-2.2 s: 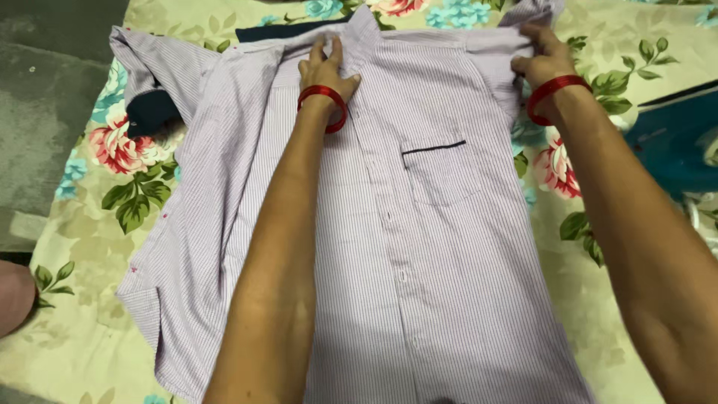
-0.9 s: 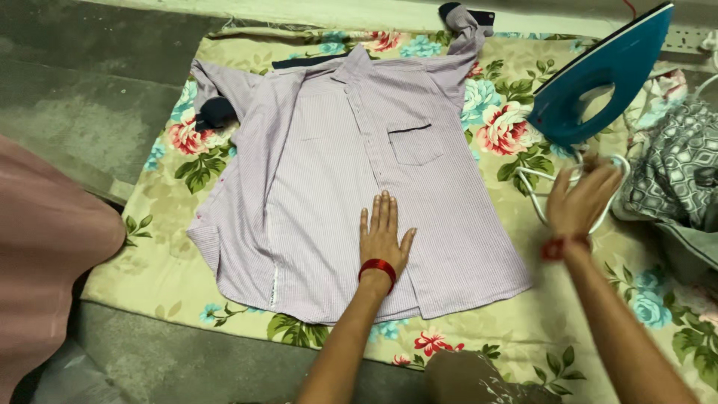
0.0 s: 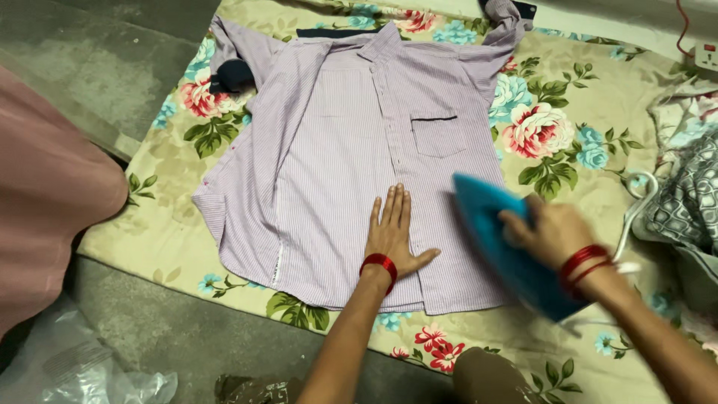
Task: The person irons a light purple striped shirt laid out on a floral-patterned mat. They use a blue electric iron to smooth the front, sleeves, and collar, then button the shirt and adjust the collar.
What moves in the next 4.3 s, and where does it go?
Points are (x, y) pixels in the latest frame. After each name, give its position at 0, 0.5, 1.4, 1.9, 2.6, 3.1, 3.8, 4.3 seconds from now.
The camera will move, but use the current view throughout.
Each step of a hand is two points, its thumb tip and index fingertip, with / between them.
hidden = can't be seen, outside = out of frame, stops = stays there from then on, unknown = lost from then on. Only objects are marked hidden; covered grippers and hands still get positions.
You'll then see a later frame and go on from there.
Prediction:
blue electric iron: (516, 247) (476, 189) (448, 171) (442, 190) (419, 197) (423, 224) (443, 247) (471, 176)
left hand: (438, 251)/(404, 191) (437, 258)/(405, 193) (427, 249)/(402, 197) (426, 249)/(397, 198) (383, 227)/(360, 194) (372, 223)/(356, 192) (401, 234)/(401, 200) (415, 243)/(402, 202)
right hand: (504, 218)/(531, 216) (472, 156)/(497, 162) (438, 139)/(461, 143) (434, 166)/(457, 166) (411, 166)/(433, 168) (417, 196)/(441, 201) (444, 215)/(467, 224) (475, 140)/(494, 149)

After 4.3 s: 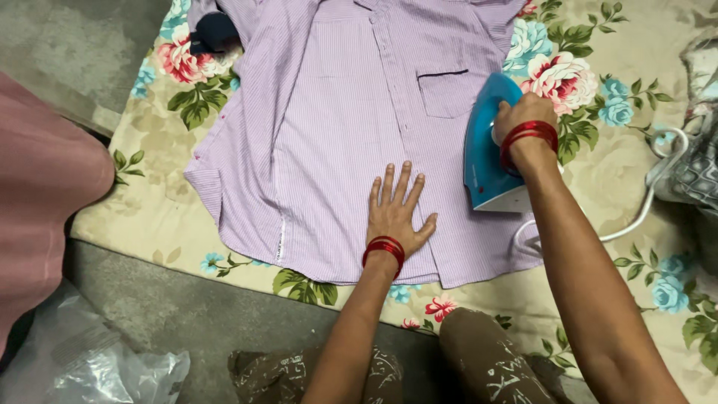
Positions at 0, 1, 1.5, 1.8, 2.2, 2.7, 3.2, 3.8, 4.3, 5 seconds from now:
blue electric iron: (496, 144) (481, 90) (462, 71) (452, 55) (468, 45) (444, 44) (449, 87) (430, 95) (422, 102) (473, 153)
left hand: (434, 215)/(422, 172) (432, 156)/(430, 119) (433, 155)/(431, 119) (431, 157)/(427, 119) (433, 155)/(429, 119) (434, 155)/(418, 116) (435, 157)/(400, 112) (405, 150)/(381, 106) (386, 133)/(371, 100) (410, 131)/(381, 95)
right hand: (502, 103)/(522, 113) (486, 56)/(499, 43) (457, 36)/(472, 20) (446, 23)/outside (462, 15)/outside (439, 20)/outside (444, 63)/(445, 35) (426, 73)/(432, 46) (413, 74)/(424, 57) (479, 128)/(498, 103)

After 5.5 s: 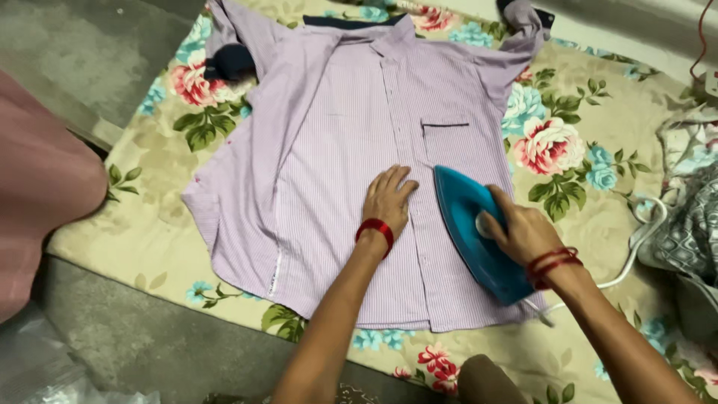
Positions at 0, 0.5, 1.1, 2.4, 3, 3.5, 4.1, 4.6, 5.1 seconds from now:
light purple striped shirt: (384, 168) (384, 168) (384, 168) (397, 159) (390, 165) stops
blue electric iron: (482, 233) (462, 190) (488, 232) (532, 311) (513, 338) (480, 353) (528, 230) (510, 152) (493, 229)
left hand: (405, 201)/(417, 187) (426, 217)/(388, 183) (425, 231)/(404, 221) (420, 298)/(419, 307) (416, 269)/(406, 255) (416, 265)/(406, 253) (433, 242)/(446, 212) (431, 240)/(442, 210) (432, 246)/(446, 217)
right hand: (487, 218)/(494, 187) (450, 177)/(440, 146) (484, 214)/(486, 183) (541, 304)/(507, 284) (522, 327)/(496, 313) (477, 334)/(465, 312) (527, 206)/(537, 181) (518, 129)/(529, 110) (499, 210)/(502, 180)

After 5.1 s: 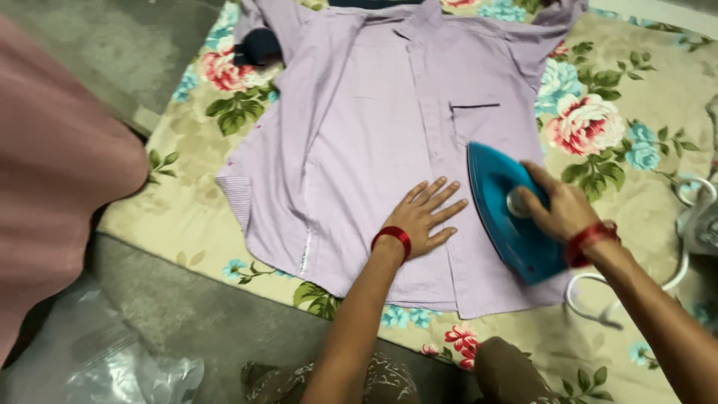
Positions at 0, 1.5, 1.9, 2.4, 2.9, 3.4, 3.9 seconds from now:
light purple striped shirt: (408, 148) (415, 169) (429, 163) (423, 174) (423, 174) (422, 174) (411, 171)
blue electric iron: (516, 211) (504, 254) (532, 210) (640, 133) (648, 170) (614, 185) (614, 185)
left hand: (451, 230)/(466, 200) (427, 267)/(412, 236) (348, 279)/(347, 238) (356, 271)/(370, 249) (356, 270)/(370, 252) (309, 276)/(321, 247) (300, 280)/(298, 264)
right hand: (523, 192)/(526, 161) (520, 211)/(525, 184) (546, 172)/(562, 149) (620, 148)/(648, 129) (610, 194)/(637, 181) (465, 272)/(470, 252) (445, 276)/(436, 265)

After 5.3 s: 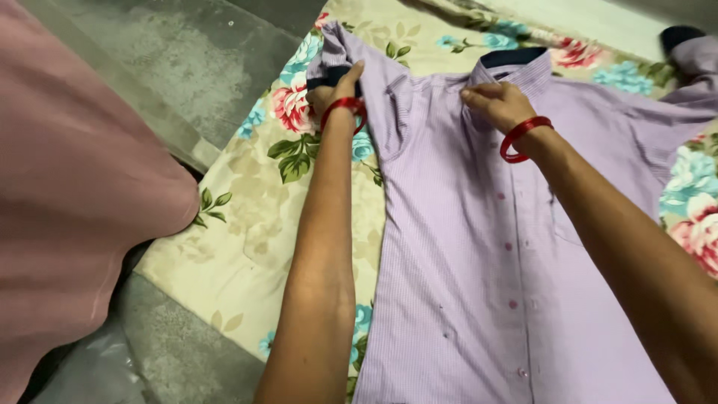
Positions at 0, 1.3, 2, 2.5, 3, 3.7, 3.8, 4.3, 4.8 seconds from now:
light purple striped shirt: (514, 230) (510, 240) (511, 238) (514, 237) (513, 244) (538, 294) (540, 299) (541, 301) (545, 307)
left hand: (360, 63)/(339, 84) (446, 167)/(432, 121) (489, 230)/(479, 178) (513, 267)/(514, 229) (517, 301)/(528, 279) outside/(382, 366) outside/(386, 377) (357, 403)/(362, 396) outside
right hand: (466, 96)/(466, 92) (500, 122)/(513, 132) (536, 117)/(552, 99) (501, 141)/(512, 142) (523, 162)/(546, 139) outside outside outside outside

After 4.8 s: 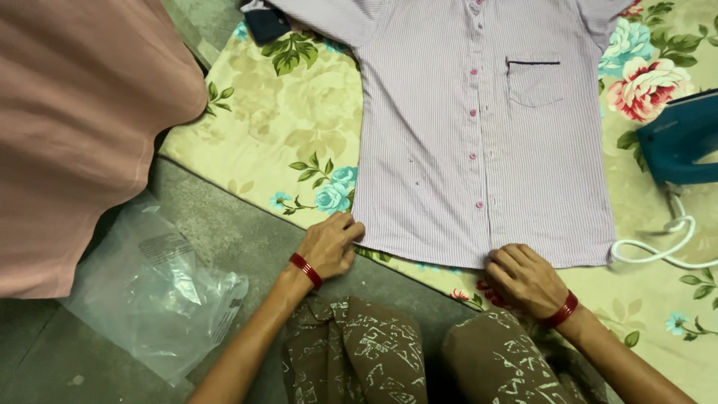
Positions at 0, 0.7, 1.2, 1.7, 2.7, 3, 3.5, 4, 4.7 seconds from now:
blue electric iron: (682, 140) (682, 140) (682, 140) (682, 140) (682, 140) (682, 140) (682, 140) (682, 140) outside
left hand: (347, 248)/(357, 236) (475, 174)/(473, 171) (475, 139)/(466, 132) (488, 129)/(475, 134) (391, 55)/(385, 29) (395, 62)/(379, 33) (377, 101)/(345, 62) (402, 136)/(394, 98) (507, 194)/(503, 177)
right hand: (497, 283)/(489, 263) (505, 209)/(507, 203) (483, 176)/(491, 172) (486, 174)/(492, 175) outside (492, 8)/outside (423, 60)/(431, 31) (437, 107)/(461, 71) (696, 176)/outside

